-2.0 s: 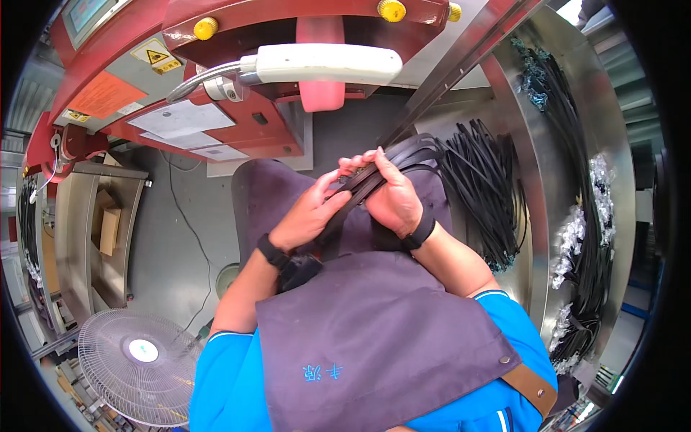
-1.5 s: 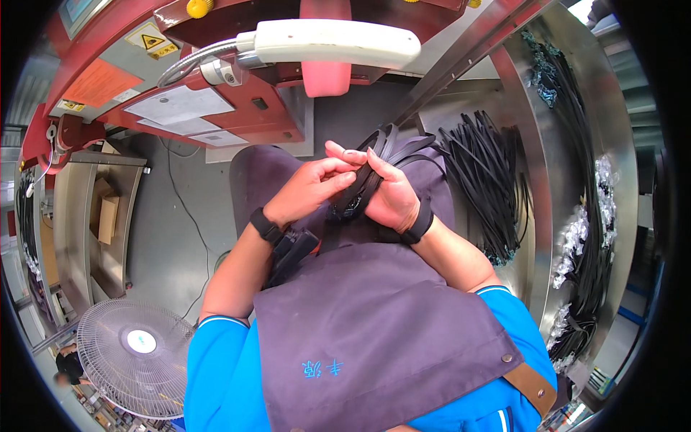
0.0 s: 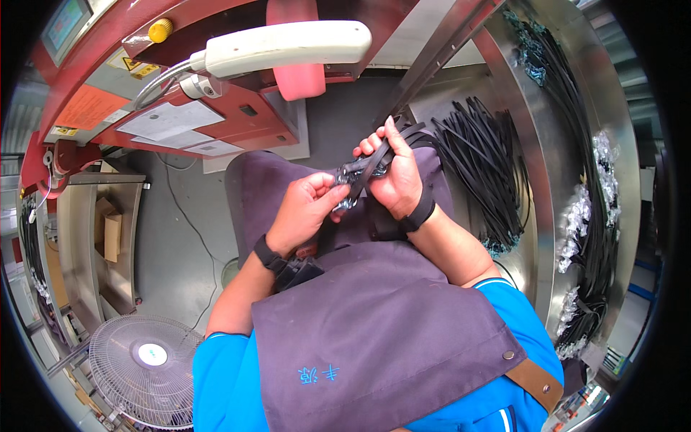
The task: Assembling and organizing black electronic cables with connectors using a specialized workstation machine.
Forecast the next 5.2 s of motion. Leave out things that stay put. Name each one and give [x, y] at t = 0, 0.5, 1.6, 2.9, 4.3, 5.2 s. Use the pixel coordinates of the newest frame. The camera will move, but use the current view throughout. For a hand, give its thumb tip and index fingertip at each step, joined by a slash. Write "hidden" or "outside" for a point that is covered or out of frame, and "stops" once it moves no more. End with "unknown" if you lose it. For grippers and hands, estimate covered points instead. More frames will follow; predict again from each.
bundle of black straps with wrapped metal ends: [367, 171] [334, 203] [295, 159] [314, 138] stops
left hand: [346, 190]/[348, 192] [323, 182]/[352, 209] [301, 142]/[307, 136] [318, 117]/[332, 110] [323, 117]/[339, 110] [323, 110]/[332, 105]
right hand: [395, 119]/[384, 135] [312, 223]/[312, 242] [336, 167]/[340, 139] [350, 97]/[342, 92] [358, 97]/[351, 92] [357, 92]/[348, 82]

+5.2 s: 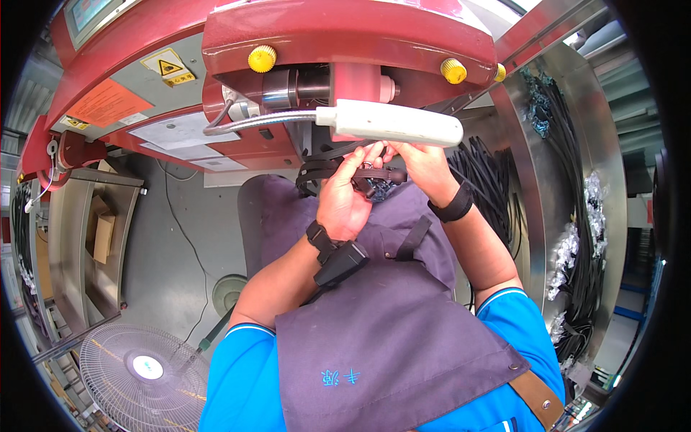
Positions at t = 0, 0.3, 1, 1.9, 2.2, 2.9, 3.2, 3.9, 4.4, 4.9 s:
bundle of black straps with wrapped metal ends: [348, 172] [352, 176] [345, 182] [341, 174] [344, 172] [341, 175] [346, 172] [346, 188] [371, 188] [357, 204]
left hand: [359, 151]/[366, 147] [364, 158]/[372, 147] [355, 163]/[354, 150] [345, 154]/[355, 153] [352, 152]/[362, 150] [347, 155]/[352, 151] [355, 151]/[358, 150] [356, 170]/[361, 159] [371, 179]/[376, 173] [340, 162]/[350, 174]
right hand: [391, 137]/[383, 127] [399, 143]/[393, 134] [389, 164]/[388, 161] [386, 141]/[381, 138] [393, 140]/[385, 128] [382, 139]/[377, 133] [391, 136]/[385, 128] [401, 167]/[405, 156] [439, 139]/[412, 148] [375, 205]/[372, 202]

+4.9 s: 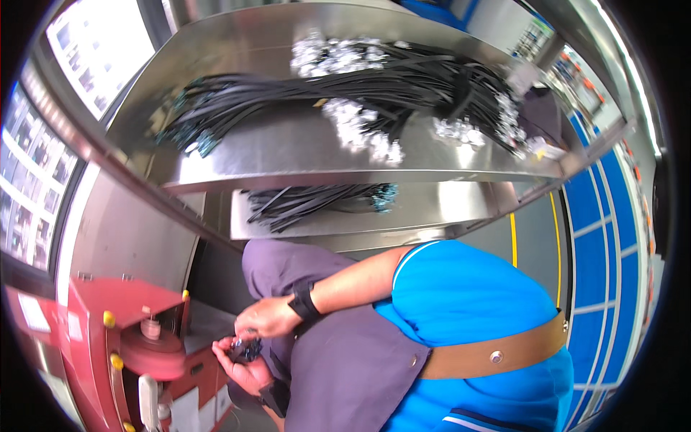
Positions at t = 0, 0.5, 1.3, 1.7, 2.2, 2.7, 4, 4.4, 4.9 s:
bundle of black straps with wrapped metal ends: [246, 349] [249, 338] [237, 357] [224, 367] [220, 359] [219, 358] [243, 344] [244, 346] [233, 361]
left hand: [212, 349]/[222, 347] [215, 340]/[224, 336] [235, 345]/[230, 343] [219, 360]/[214, 356] [210, 356]/[207, 348] [205, 354]/[204, 347] [225, 334]/[225, 328] [228, 330]/[227, 321] [225, 353]/[223, 349]
right hand: [247, 339]/[248, 336] [249, 322]/[244, 316] [243, 338]/[229, 332] [227, 344]/[218, 338] [199, 330]/[202, 330] [191, 327]/[188, 327] [232, 319]/[224, 323] [236, 334]/[226, 336] [230, 333]/[227, 327]

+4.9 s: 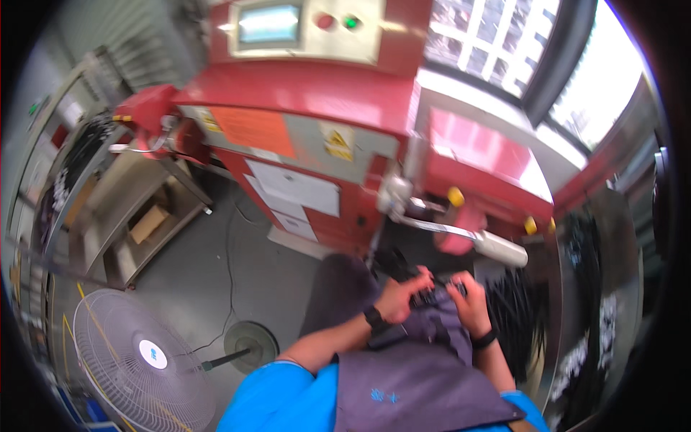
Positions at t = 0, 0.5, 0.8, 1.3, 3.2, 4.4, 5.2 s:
bundle of black straps with wrapped metal ends: [413, 283] [419, 280] [427, 279] [428, 274] stops
left hand: [424, 277]/[425, 273] [425, 274]/[426, 266] [431, 266]/[433, 263] [429, 258]/[431, 259] [439, 259]/[440, 259] [434, 260]/[437, 261] [440, 257]/[441, 258]
right hand: [450, 287]/[454, 284] [456, 276]/[458, 270] [461, 267]/[460, 263] [461, 256]/[458, 242] [468, 262]/[467, 252] [463, 256]/[461, 247] [468, 256]/[465, 247]

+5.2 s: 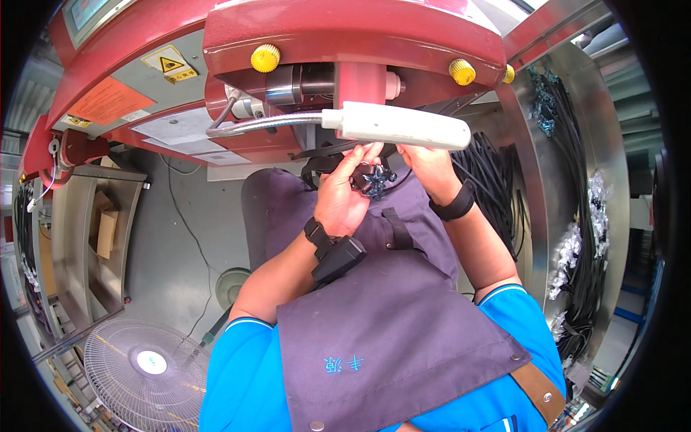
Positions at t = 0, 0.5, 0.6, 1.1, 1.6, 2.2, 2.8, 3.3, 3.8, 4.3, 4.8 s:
bundle of black straps with wrapped metal ends: [354, 171] [349, 172] [351, 171] [350, 173] [354, 170] [345, 176] [356, 184] [363, 196] [370, 203] [368, 208] [344, 192]
left hand: [358, 148]/[361, 149] [351, 151]/[352, 151] [354, 149]/[356, 149] [350, 151]/[351, 154] [359, 149]/[359, 149] [359, 165]/[363, 152] [351, 158]/[364, 163] [367, 174]/[379, 179] [372, 181]/[377, 193] [371, 179]/[378, 195] [337, 168]/[351, 170]
right hand: [399, 138]/[391, 127] [390, 139]/[384, 128] [393, 136]/[386, 125] [389, 139]/[387, 138] [396, 136]/[393, 129] [404, 162]/[390, 152] [394, 176]/[398, 146] [376, 185]/[386, 171] [432, 137]/[417, 156] [436, 134]/[426, 132] [363, 213]/[367, 197]

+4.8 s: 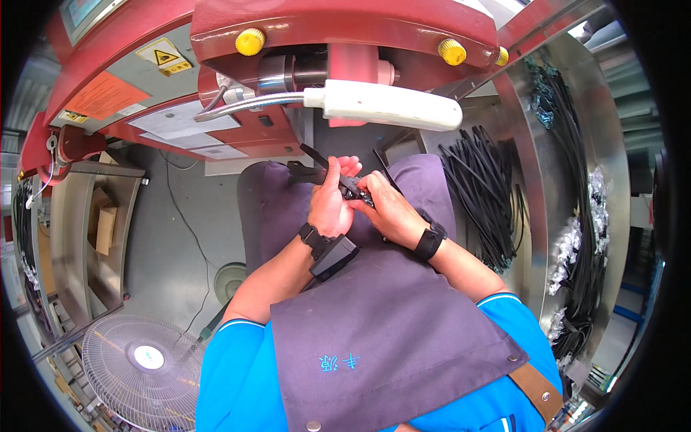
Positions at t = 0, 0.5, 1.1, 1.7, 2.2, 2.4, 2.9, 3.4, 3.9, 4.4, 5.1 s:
bundle of black straps with wrapped metal ends: [339, 184] [348, 178] [348, 162] [346, 160] [349, 160] [347, 161] [349, 158] [345, 161] [351, 160] [350, 162] [344, 169]
left hand: [331, 159]/[346, 161] [347, 164]/[353, 156] [346, 146]/[348, 139] [343, 140]/[348, 134] [351, 140]/[357, 136] [347, 143]/[352, 136] [350, 137]/[358, 132] [343, 139]/[351, 136] [355, 138]/[363, 133] [349, 142]/[356, 136] [347, 155]/[350, 144]
right hand: [358, 204]/[362, 189] [383, 181]/[387, 174] [383, 135]/[380, 133] [381, 129]/[375, 120] [387, 126]/[383, 119] [383, 127]/[380, 122] [389, 127]/[385, 113] [380, 128]/[375, 121] [397, 122]/[394, 120] [387, 133]/[383, 124] [385, 157]/[385, 147]

